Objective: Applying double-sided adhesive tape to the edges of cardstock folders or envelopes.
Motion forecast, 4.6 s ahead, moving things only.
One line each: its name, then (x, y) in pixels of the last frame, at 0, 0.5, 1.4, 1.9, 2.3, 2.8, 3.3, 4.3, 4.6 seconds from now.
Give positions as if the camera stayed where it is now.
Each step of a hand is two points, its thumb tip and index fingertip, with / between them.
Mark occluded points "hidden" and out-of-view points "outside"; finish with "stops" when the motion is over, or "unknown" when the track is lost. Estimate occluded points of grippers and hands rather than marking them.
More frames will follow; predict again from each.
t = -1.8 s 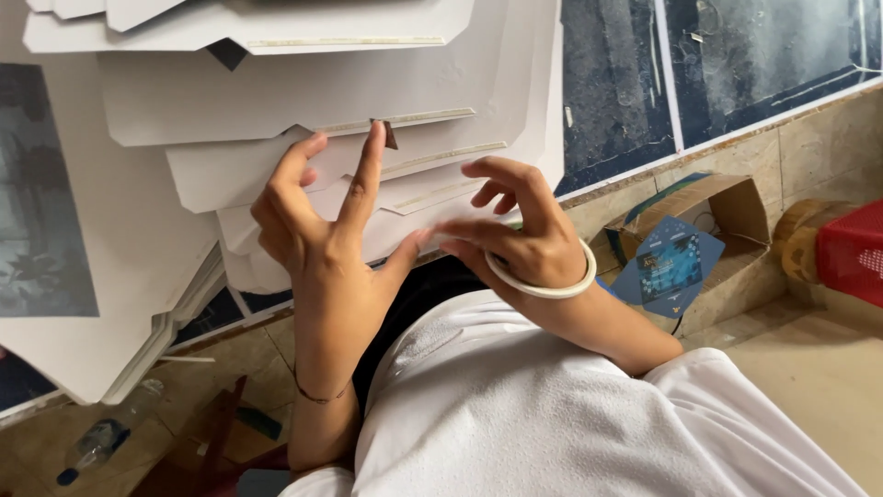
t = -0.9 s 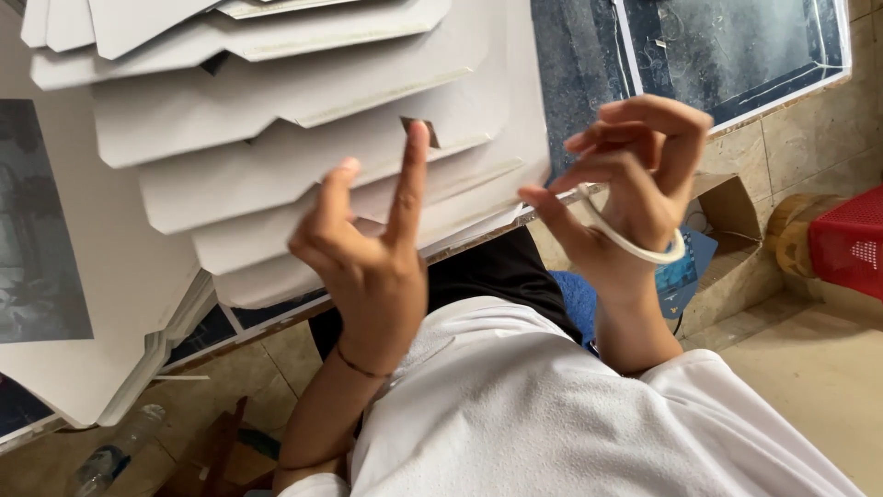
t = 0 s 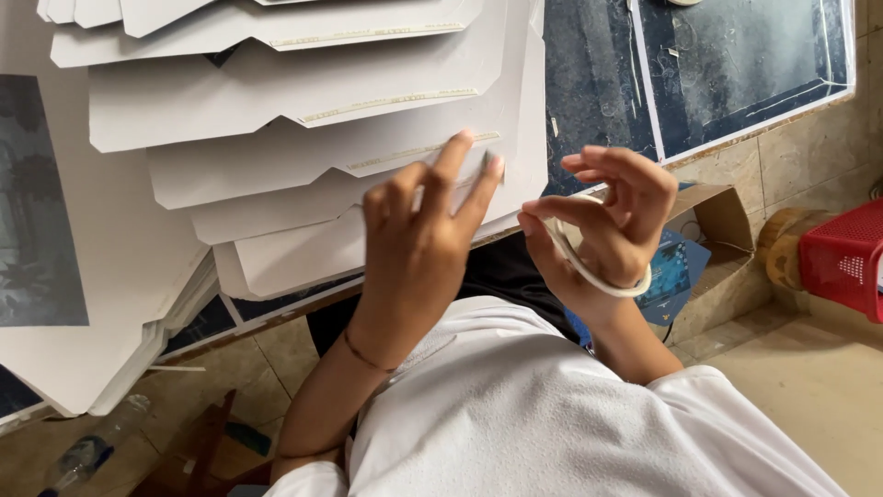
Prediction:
roll of double-sided tape: (599, 248) (510, 260) (624, 213) (616, 193) (610, 197) (600, 252) (514, 253) (644, 214) (603, 194)
small cutting blade: (495, 167) (356, 142) (442, 122) (427, 102) (492, 177) (468, 158) (387, 157) (465, 135) (471, 166)
white cardstock folder: (290, 86) (290, 86) (290, 86) (254, 23) (264, 31) (264, 31) (264, 31) (252, 16) hidden
white cardstock folder: (324, 146) (324, 146) (324, 146) (304, 86) (309, 81) (309, 81) (309, 81) (301, 71) (277, 35)
white cardstock folder: (338, 193) (338, 193) (338, 193) (348, 142) (322, 132) (322, 132) (322, 132) (312, 124) (286, 88)
white cardstock folder: (359, 239) (369, 227) (373, 233) (375, 192) (365, 194) (357, 195) (357, 195) (353, 187) (325, 158)
white cardstock folder: hidden hidden hidden (358, 252) (358, 252) (358, 252) (372, 242) (420, 225) (345, 211)
left hand: (473, 188)/(496, 162) (402, 235)/(345, 144) (456, 214)/(431, 127) (337, 165)/(420, 105) (454, 203)/(499, 173) (418, 197)/(464, 154) (405, 231)/(376, 161) (394, 166)/(452, 128) (429, 190)/(476, 156)
right hand: (531, 207)/(532, 199) (418, 241)/(422, 244) (532, 187)/(558, 191) (518, 165)/(550, 170) (533, 163)/(543, 163) (518, 217)/(522, 207) (423, 232)/(427, 229) (533, 178)/(565, 178) (521, 167)/(529, 166)

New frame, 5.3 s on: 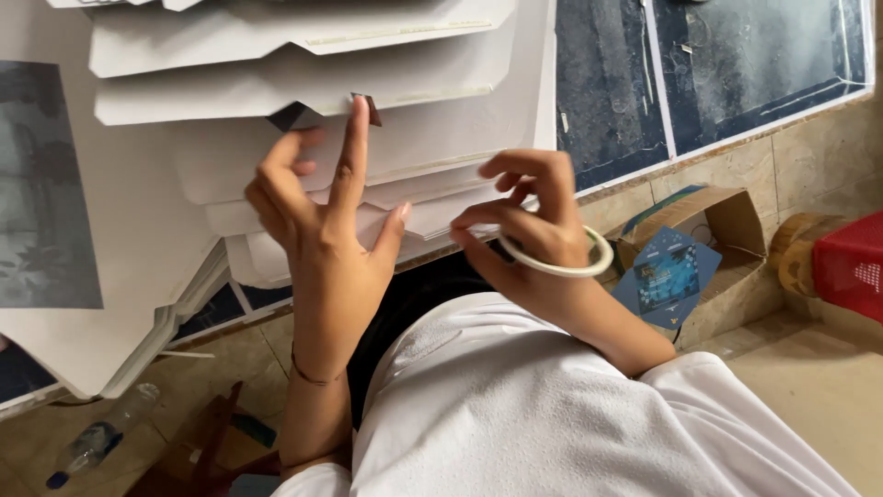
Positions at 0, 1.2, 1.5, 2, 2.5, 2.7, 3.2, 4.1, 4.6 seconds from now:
roll of double-sided tape: (556, 248) (664, 216) (622, 186) (601, 214) (610, 242) (611, 241) (528, 238) (635, 199) (609, 183)
small cutting blade: (370, 110) (486, 122) (404, 67) (504, 149) (518, 146) (474, 151) (362, 110) (460, 92) (434, 75)
white cardstock folder: (301, 77) (301, 77) (280, 14) stops
white cardstock folder: (338, 149) (338, 149) (314, 82) (307, 79) (307, 79) (307, 79) (307, 79) (307, 79) (277, 72)
white cardstock folder: (373, 191) (373, 191) (341, 142) (328, 144) (328, 144) (328, 144) (328, 144) (328, 144) (295, 123)
white cardstock folder: (393, 224) (382, 230) (366, 176) (354, 183) (354, 183) (354, 183) (354, 183) (354, 183) (349, 174)
white cardstock folder: hidden hidden (402, 219) (376, 228) (368, 230) (368, 231) (379, 220) (396, 220) (380, 160)
left hand: (404, 199)/(364, 112) (480, 207)/(471, 122) (333, 154)/(400, 70) (474, 180)/(509, 146) (491, 175)/(520, 143) (428, 168)/(470, 146) (418, 214)/(352, 113) (494, 203)/(455, 94) (371, 120)/(431, 76)
right hand: (457, 221)/(462, 220) (559, 167)/(584, 172) (528, 147)/(547, 152) (531, 162)/(531, 162) (538, 186)/(539, 193) (524, 197)/(525, 197) (432, 220)/(436, 227) (546, 172)/(572, 176) (524, 148)/(546, 148)

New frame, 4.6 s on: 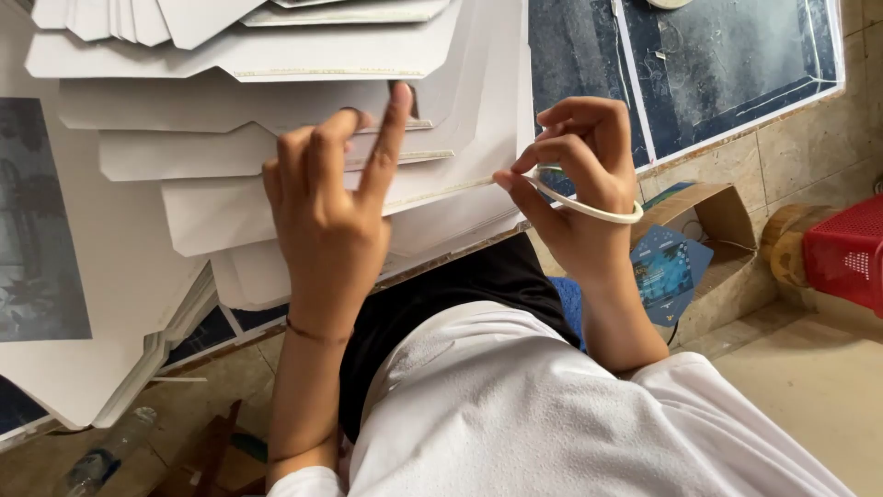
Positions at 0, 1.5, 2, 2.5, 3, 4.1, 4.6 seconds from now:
roll of double-sided tape: (584, 196) (507, 259) (609, 226) (620, 203) (587, 187) (510, 271) (624, 206)
small cutting blade: (408, 99) (354, 174) (349, 159) (383, 139) (421, 116) (380, 157) (404, 150)
white cardstock folder: (255, 102) (245, 52) (245, 52) (245, 52) hidden hidden hidden
white cardstock folder: (276, 149) (255, 93) (255, 93) (255, 93) hidden hidden hidden
white cardstock folder: (331, 197) (275, 136) (275, 136) (291, 138) (242, 73) (249, 73) (249, 73)
white cardstock folder: (393, 235) (393, 235) (393, 235) (363, 191) (307, 135) stops
white cardstock folder: hidden (373, 243) (380, 236) (379, 244) (354, 196) (367, 184) (367, 184)
white cardstock folder: hidden hidden hidden hidden (406, 240) (376, 240) (397, 233)
left hand: (350, 144)/(405, 102) (398, 228)/(345, 173) (417, 234)/(343, 162) (481, 216)/(442, 146) (359, 167)/(425, 120) (408, 237)/(370, 160) (418, 239)/(395, 151)
right hand: (500, 165)/(522, 165) (425, 238)/(425, 239) (508, 201)/(522, 199) (531, 182)/(555, 186) (504, 158)/(514, 164) (421, 245)/(425, 242) (536, 182)/(560, 186)

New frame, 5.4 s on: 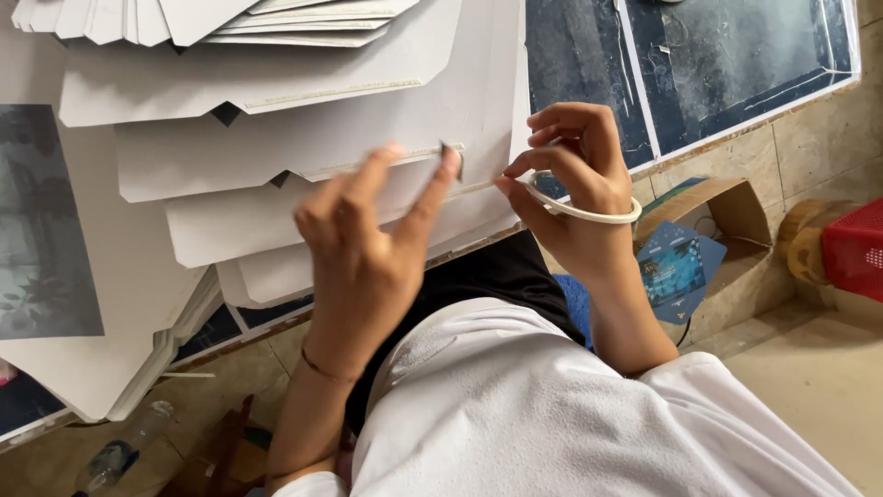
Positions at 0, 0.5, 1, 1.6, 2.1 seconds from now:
roll of double-sided tape: (584, 200) (583, 254) (489, 262) (614, 214) (643, 209)
small cutting blade: (454, 160) (490, 169) (370, 186) (384, 178) (414, 161)
white cardstock folder: (331, 207) (337, 200) (337, 200) (337, 200) (358, 195)
white cardstock folder: (379, 248) (361, 255) (361, 243) (376, 241) (401, 237)
left hand: (400, 185)/(447, 157) (458, 196)/(493, 167) (381, 233)/(359, 186) (397, 236)/(378, 175) (437, 222)/(404, 165)
right hand: (501, 171)/(512, 174) (510, 207)/(511, 210) (407, 249)/(411, 250) (523, 191)/(542, 196) (544, 176)/(569, 184)

